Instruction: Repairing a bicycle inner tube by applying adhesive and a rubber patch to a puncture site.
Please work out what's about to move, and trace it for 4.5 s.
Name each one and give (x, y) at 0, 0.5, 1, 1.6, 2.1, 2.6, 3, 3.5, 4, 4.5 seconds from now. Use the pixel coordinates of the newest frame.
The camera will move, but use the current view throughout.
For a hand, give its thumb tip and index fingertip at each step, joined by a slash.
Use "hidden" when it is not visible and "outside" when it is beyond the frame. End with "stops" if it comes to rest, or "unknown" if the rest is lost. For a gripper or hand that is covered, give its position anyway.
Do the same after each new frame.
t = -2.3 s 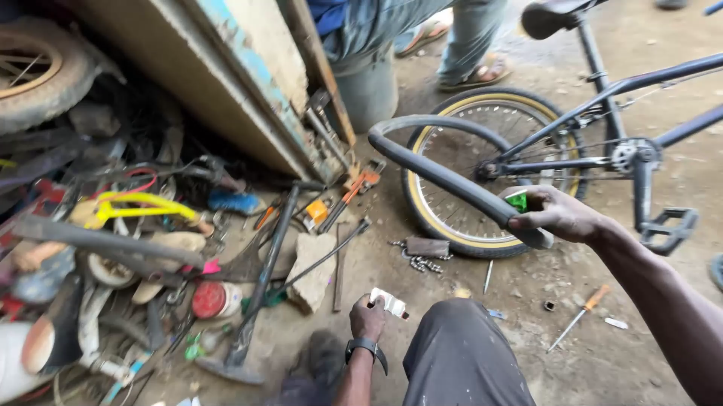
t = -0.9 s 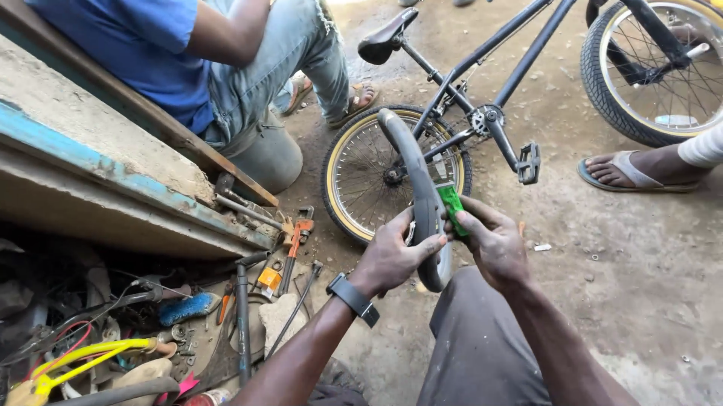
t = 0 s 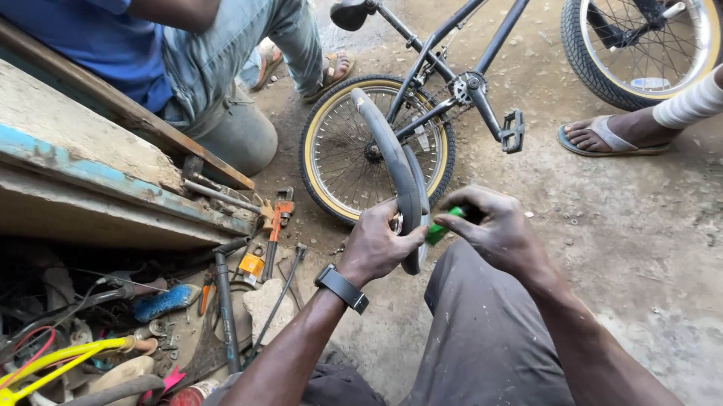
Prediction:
black bicycle inner tube: (400, 171) (406, 169) (395, 163) (385, 160) (384, 157) (377, 166) (380, 164) (396, 164) stops
green adhesive tube: (443, 226) (436, 218) (424, 213) (417, 210) (416, 214) (416, 205) (453, 179) (452, 156) (433, 169) (427, 179)
small black adhesive cap: hidden hidden hidden (424, 191) (444, 174) hidden hidden hidden hidden hidden
left hand: (428, 230)/(420, 224) (434, 232)/(426, 229) (424, 229)/(418, 224) (417, 229)/(409, 230) (414, 230)/(403, 231) (416, 221)/(404, 223) (405, 199)/(407, 190) (418, 218)/(420, 206) stops
right hand: (435, 222)/(439, 209) (435, 196)/(441, 191) (428, 195)/(425, 181) (426, 186)/(421, 174) (449, 172)/(445, 161) (420, 228)/(420, 206) (460, 191)/(457, 178) (467, 146)/(470, 149) (443, 159)/(447, 157) (436, 169)/(438, 168)

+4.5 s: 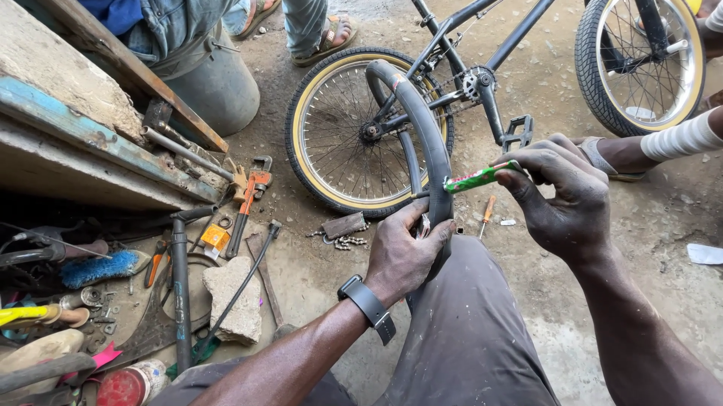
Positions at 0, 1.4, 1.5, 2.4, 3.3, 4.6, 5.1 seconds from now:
green adhesive tube: (482, 177) (500, 160) (498, 161) (537, 172) (504, 176) (496, 199) (498, 203)
left hand: (450, 224)/(450, 209) (456, 217)/(452, 199) (458, 214)/(456, 199) (451, 212)/(444, 192) (450, 221)/(444, 200) (457, 231)/(448, 207) (457, 237)/(451, 214)
right hand: (498, 167)/(496, 167) (523, 158)/(521, 152) (520, 159)/(517, 152) (504, 186)/(501, 174) (454, 192)/(451, 170) (458, 201)/(453, 194) (466, 206)/(465, 202)

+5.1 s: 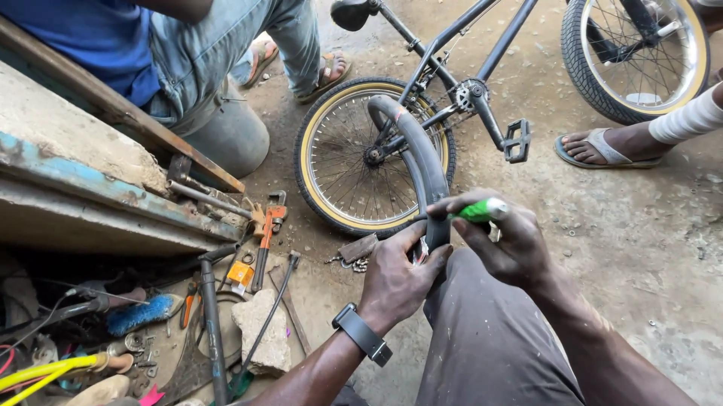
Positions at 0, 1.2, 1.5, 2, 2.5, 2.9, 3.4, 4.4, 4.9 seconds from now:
black bicycle inner tube: (430, 169) (417, 159) (427, 167) (418, 166) (421, 167) (420, 167) (421, 166) (425, 167) (426, 171)
green adhesive tube: (479, 211) (493, 204) (500, 211) (496, 223) (497, 216) (502, 212) (501, 206) (467, 223) (477, 232)
left hand: (450, 246)/(443, 225) (441, 238)/(429, 241) (452, 239)/(443, 225) (447, 242)/(440, 220) (447, 242)/(441, 220) (449, 243)/(443, 222) (447, 242)/(441, 222) (450, 250)/(440, 236) (449, 256)/(435, 250)
right hand: (450, 217)/(448, 213) (454, 212)/(449, 201) (457, 215)/(456, 203) (457, 227)/(456, 218) (464, 220)/(460, 212) (468, 214)/(464, 208) (467, 211)/(460, 206) (436, 227)/(433, 220) (438, 234)/(435, 226)

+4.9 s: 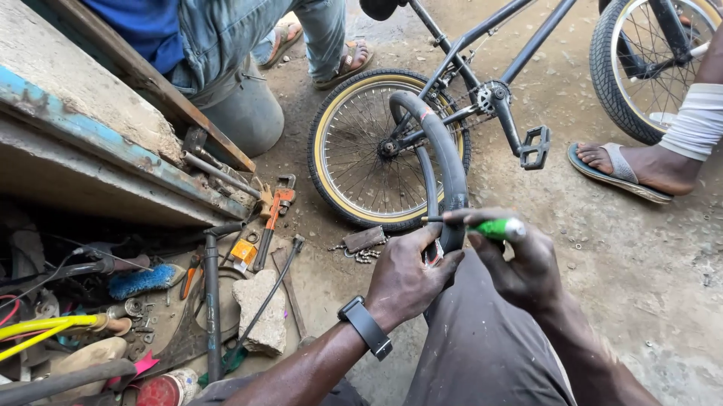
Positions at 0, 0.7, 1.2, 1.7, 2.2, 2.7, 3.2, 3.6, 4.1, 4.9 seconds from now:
black bicycle inner tube: (450, 164) (452, 162) (450, 163) (446, 161) (437, 163) (436, 165) (439, 160) (436, 160) (438, 160) (436, 152)
green adhesive tube: (497, 229) (515, 233) (529, 213) (525, 230) (518, 197) (498, 210) (495, 202) (501, 198) (510, 194) (474, 179)
foil-backed rubber patch: (435, 251) (436, 249) (433, 246) (428, 245) (421, 242) (421, 244) (422, 240) (418, 239) (420, 239) (420, 231)
left hand: (464, 251)/(449, 244) (460, 252)/(451, 245) (466, 244)/(461, 228) (463, 245)/(461, 226) (454, 243)/(458, 229) (452, 243)/(456, 230) (455, 242)/(458, 224) (451, 241)/(453, 230) (454, 239)/(458, 228) (456, 233)/(456, 232)
right hand: (456, 227)/(455, 218) (483, 230)/(477, 221) (494, 212)/(489, 205) (487, 232)/(486, 219) (521, 211)/(525, 190) (500, 221)/(501, 206) (504, 219)/(504, 196) (506, 210)/(506, 191) (516, 204)/(515, 188) (482, 192)/(481, 179)

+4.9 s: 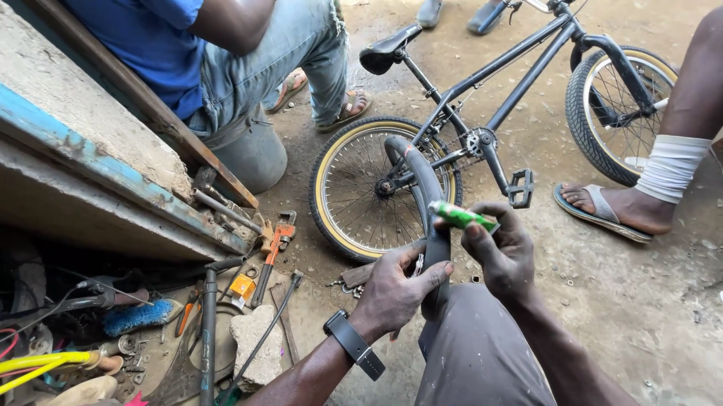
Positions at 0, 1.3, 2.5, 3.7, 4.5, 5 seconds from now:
black bicycle inner tube: (430, 194) (439, 202) (408, 211) (428, 212) (418, 211) (406, 229)
green adhesive tube: (464, 218) (480, 221) (439, 262) (451, 279) (441, 282) (426, 294)
foil-backed rubber patch: (418, 264) (422, 263) (398, 248) (420, 264) (412, 268) (402, 279)
left hand: (450, 266)/(450, 265) (456, 263)/(458, 254) (444, 263)/(430, 241) (452, 282)/(441, 272) (445, 282)/(433, 274) (427, 301)/(416, 290)
right hand: (472, 229)/(470, 218) (486, 230)/(483, 225) (471, 263)/(459, 243) (456, 263)/(452, 227) (438, 266)/(440, 263) (460, 342)/(448, 335)

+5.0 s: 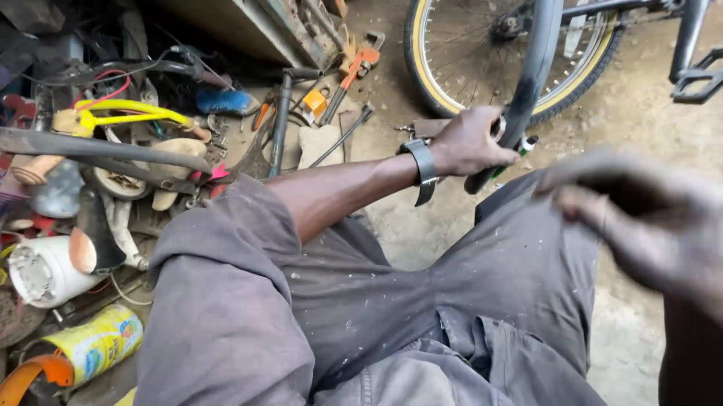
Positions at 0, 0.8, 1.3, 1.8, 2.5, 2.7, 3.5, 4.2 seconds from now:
black bicycle inner tube: (535, 62) (527, 102) (531, 80) (551, 26) (525, 28) outside outside outside
green adhesive tube: (520, 151) (526, 155) (525, 147) (534, 135) (539, 101) (541, 88) outside (595, 6)
small black adhesive cap: (532, 140) (541, 140) (536, 134) (548, 117) (555, 67) (558, 47) outside outside
foil-backed rubber patch: (498, 126) (508, 127) hidden hidden hidden (498, 50) outside (531, 7)
folded red banknote: hidden hidden hidden hidden (663, 58) outside hidden (588, 70)
left hand: (517, 158)/(508, 143) (523, 160)/(505, 139) (521, 151)/(510, 137) (534, 141)/(523, 124) (522, 115)/(515, 93) (553, 88)/(540, 67) outside (587, 27)/(574, 7)
right hand: (560, 194)/(545, 185) outside outside/(367, 404) outside (699, 57)/(705, 36) unknown

